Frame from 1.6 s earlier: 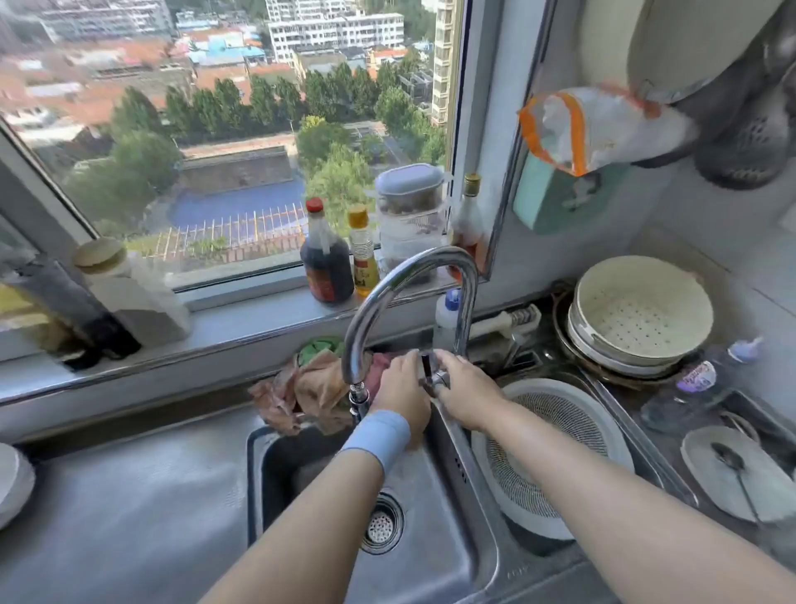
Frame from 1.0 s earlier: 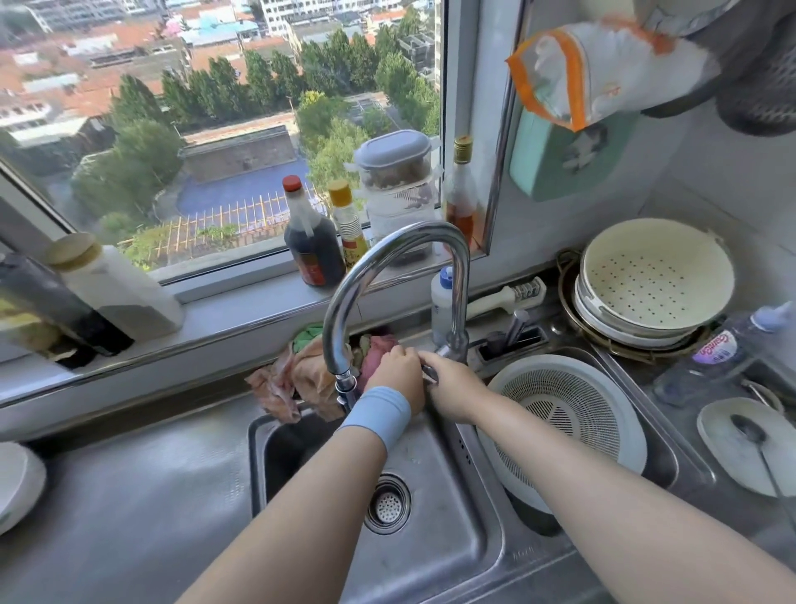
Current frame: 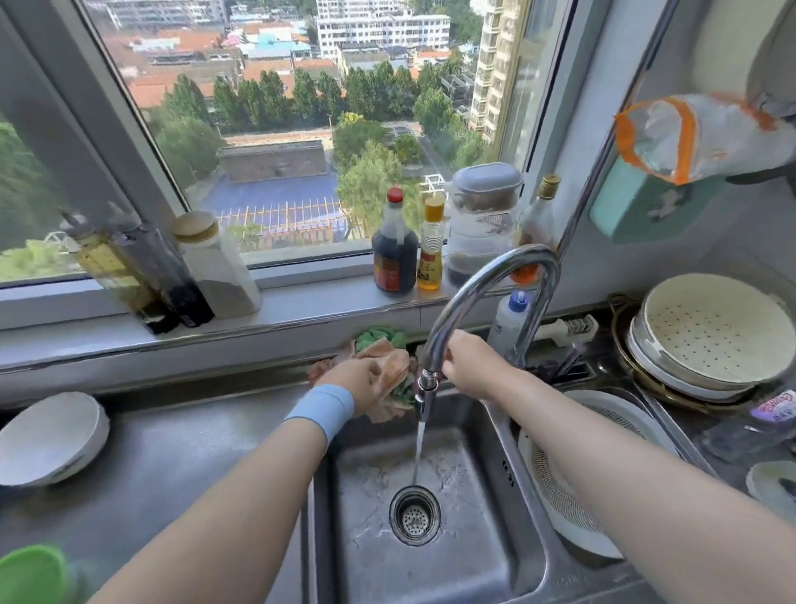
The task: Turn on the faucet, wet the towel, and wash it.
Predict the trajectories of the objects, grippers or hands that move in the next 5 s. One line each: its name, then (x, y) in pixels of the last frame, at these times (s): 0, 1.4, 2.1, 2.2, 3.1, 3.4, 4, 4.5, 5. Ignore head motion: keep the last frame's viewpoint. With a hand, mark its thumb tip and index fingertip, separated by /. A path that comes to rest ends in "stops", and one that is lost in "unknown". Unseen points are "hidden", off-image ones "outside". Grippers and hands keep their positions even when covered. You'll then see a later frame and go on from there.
light pink striped towel: (388, 372) (409, 451) (416, 481) (416, 479) (424, 486) (409, 476) (408, 462) (419, 454) (422, 449)
bunch of green and pink cloths: (383, 367) (410, 442) (432, 494) (433, 496) (429, 502) stops
left hand: (374, 383)/(381, 373) (377, 432)/(397, 424) (396, 489)/(395, 471) (401, 491)/(391, 467) (420, 476)/(420, 465) (414, 450)/(421, 453) (412, 434)/(414, 442) (409, 433)/(411, 446) (416, 424)/(428, 426)
right hand: (443, 360)/(438, 358) (430, 436)/(419, 438) (457, 482)/(441, 468) (448, 484)/(428, 465) (413, 464)/(419, 463) (418, 453)/(427, 444) (468, 376)/(465, 371) (483, 379)/(476, 378) (446, 422)/(433, 401)

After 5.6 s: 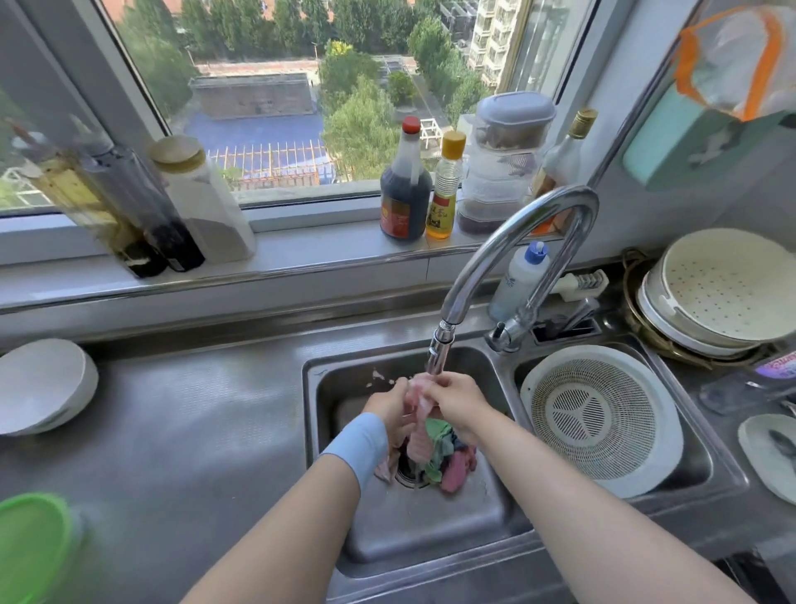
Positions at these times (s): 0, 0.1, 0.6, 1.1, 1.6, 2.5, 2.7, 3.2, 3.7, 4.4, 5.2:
light pink striped towel: (419, 413) (419, 415) (426, 401) (418, 390) (425, 385) (425, 397) (420, 414) (422, 411) (416, 416) (427, 400) (424, 404)
left hand: (406, 383)/(419, 399) (412, 372)/(429, 384) (417, 381)/(423, 378) (427, 390)/(424, 393) (435, 383)/(435, 390) (435, 381)/(437, 383) (429, 376)/(431, 383) (423, 391)/(424, 395) (420, 410)/(421, 396) (415, 384)/(416, 394) (429, 388)/(434, 397)
right hand: (413, 386)/(412, 386) (415, 384)/(410, 385) (430, 388)/(418, 398) (420, 387)/(425, 380) (432, 384)/(426, 392) (427, 382)/(430, 376) (434, 388)/(422, 392) (426, 370)/(429, 385) (424, 365)/(418, 382) (447, 369)/(446, 384) (430, 383)/(427, 382)

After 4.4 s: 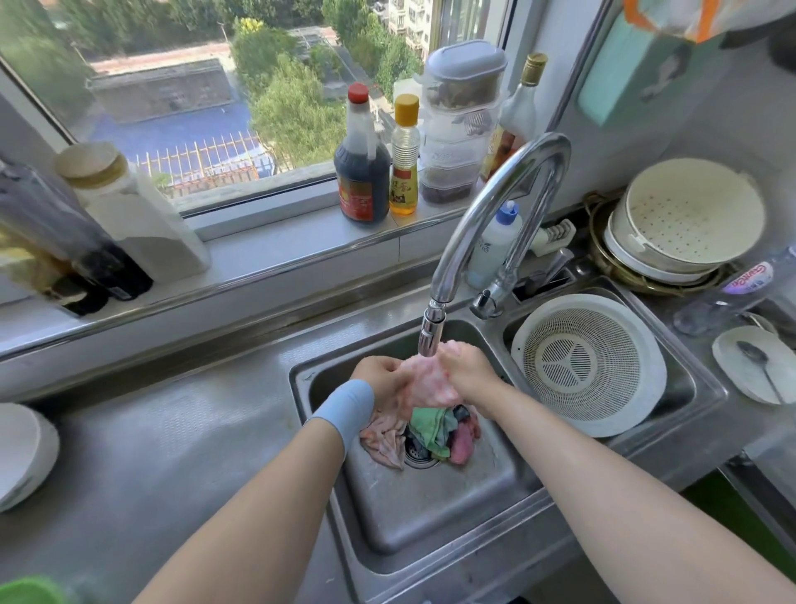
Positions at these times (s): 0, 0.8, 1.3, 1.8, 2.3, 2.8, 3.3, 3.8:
left hand: (412, 369)/(414, 379) (427, 371)/(433, 378) (415, 368)/(422, 371) (401, 355)/(415, 364) (422, 367)/(433, 367) (423, 365)/(435, 363) (390, 355)/(392, 374) (428, 392)/(425, 373)
right hand: (440, 348)/(443, 363) (427, 365)/(423, 364) (427, 370)/(430, 376) (417, 361)/(420, 376) (423, 360)/(422, 379) (425, 361)/(427, 373) (438, 387)/(447, 390) (414, 367)/(421, 371)

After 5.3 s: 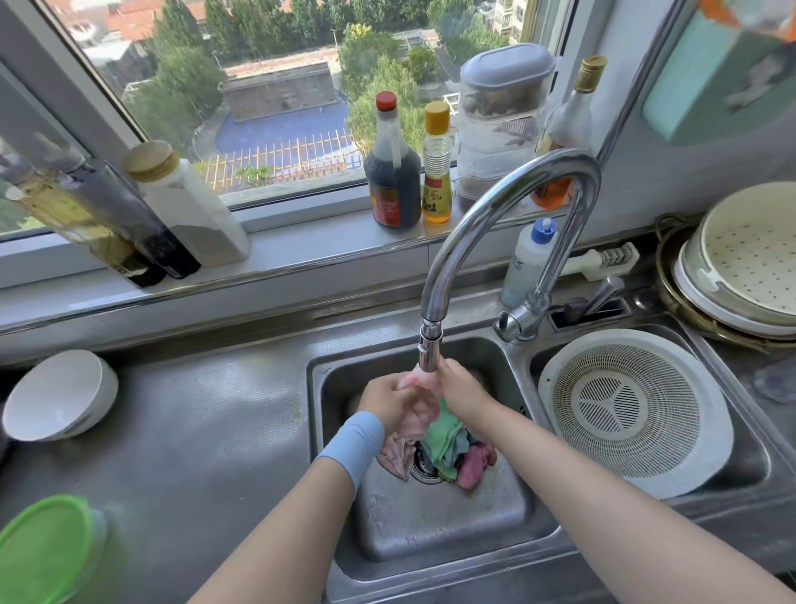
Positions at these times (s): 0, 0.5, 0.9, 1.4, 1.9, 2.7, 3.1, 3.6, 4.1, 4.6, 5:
light pink striped towel: (420, 399) (426, 387) (420, 382) (433, 384) (428, 390) (431, 395) (428, 387) (427, 403) (420, 400) (416, 374) (438, 382)
left hand: (418, 389)/(429, 395) (413, 375)/(442, 378) (421, 373)/(431, 364) (434, 377)/(426, 394) (424, 375)/(439, 365) (433, 387)/(433, 383) (422, 375)/(425, 380) (429, 381)/(440, 382) (420, 374)/(433, 370) (439, 373)/(436, 378) (439, 382)/(441, 369)
right hand: (423, 359)/(423, 371) (422, 394)/(429, 368) (415, 362)/(416, 383) (438, 368)/(431, 383) (416, 374)/(420, 379) (445, 356)/(438, 390) (449, 371)/(450, 389) (435, 378)/(435, 397) (425, 374)/(429, 403) (419, 375)/(424, 366) (448, 365)/(440, 376)

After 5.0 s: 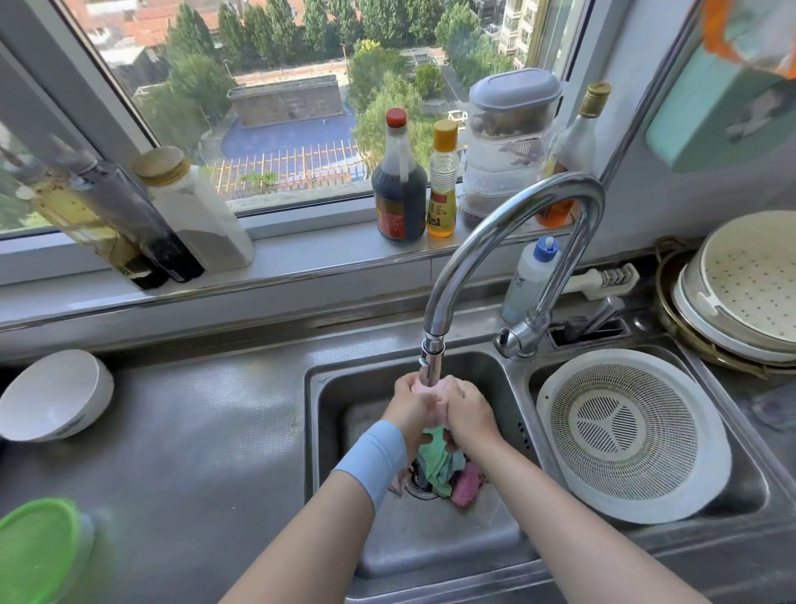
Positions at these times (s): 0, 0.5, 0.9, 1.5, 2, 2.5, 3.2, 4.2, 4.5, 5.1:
light pink striped towel: (437, 396) (426, 415) (429, 413) (425, 410) (402, 408) (423, 428) (416, 402) (431, 423) (418, 401) (422, 412)
left hand: (438, 396)/(440, 383) (436, 387)/(445, 391) (430, 412)/(445, 396) (410, 399)/(391, 401) (378, 388)/(370, 391) (415, 408)/(424, 401) (395, 374)/(389, 378) (433, 405)/(432, 403) (402, 417)/(400, 404) (429, 449)/(425, 421)
right hand: (447, 378)/(439, 390) (433, 380)/(433, 399) (431, 383)/(428, 413) (428, 380)/(432, 405) (419, 377)/(420, 390) (476, 408)/(447, 392) (438, 374)/(452, 392) (446, 427)/(444, 400) (443, 419)/(428, 397) (440, 436)/(438, 398)

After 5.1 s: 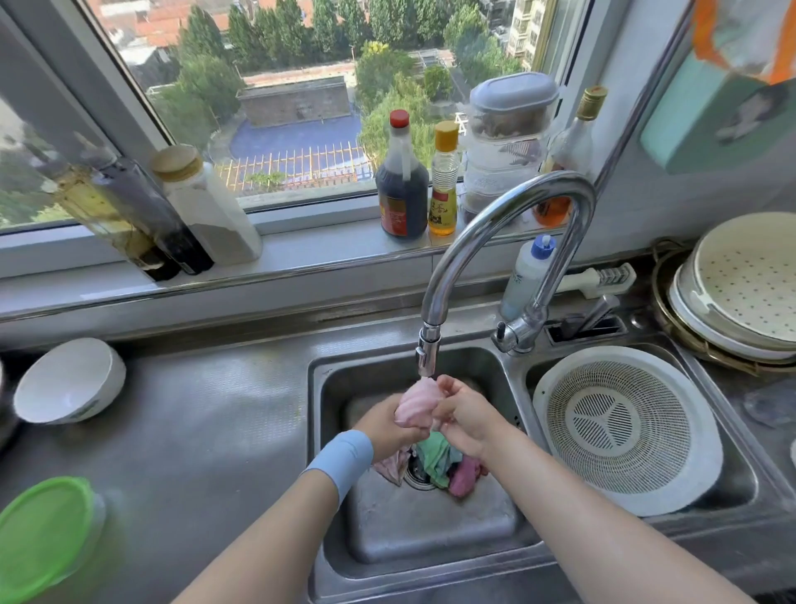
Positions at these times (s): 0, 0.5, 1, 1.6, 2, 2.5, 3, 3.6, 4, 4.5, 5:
light pink striped towel: (420, 402) (369, 408) (314, 385) (332, 384) hidden hidden hidden hidden hidden (311, 350) (274, 348)
left hand: (427, 437)/(424, 411) (376, 427)/(386, 417) (350, 366)/(339, 384) (341, 405)/(336, 414) (348, 379)/(348, 375) (366, 366)/(382, 317) (376, 357)/(379, 321) (333, 385)/(321, 371) (364, 389)/(368, 352) (310, 373)/(307, 342) (274, 350)/(276, 332)
right hand: (438, 425)/(436, 388) (386, 415)/(387, 406) (359, 419)/(330, 426) (328, 344)/(325, 325) (367, 335)/(375, 338) (394, 374)/(398, 383) (380, 387)/(376, 389) (368, 348)/(358, 340) (378, 365)/(370, 344) (320, 364)/(324, 335) (296, 366)/(296, 341)

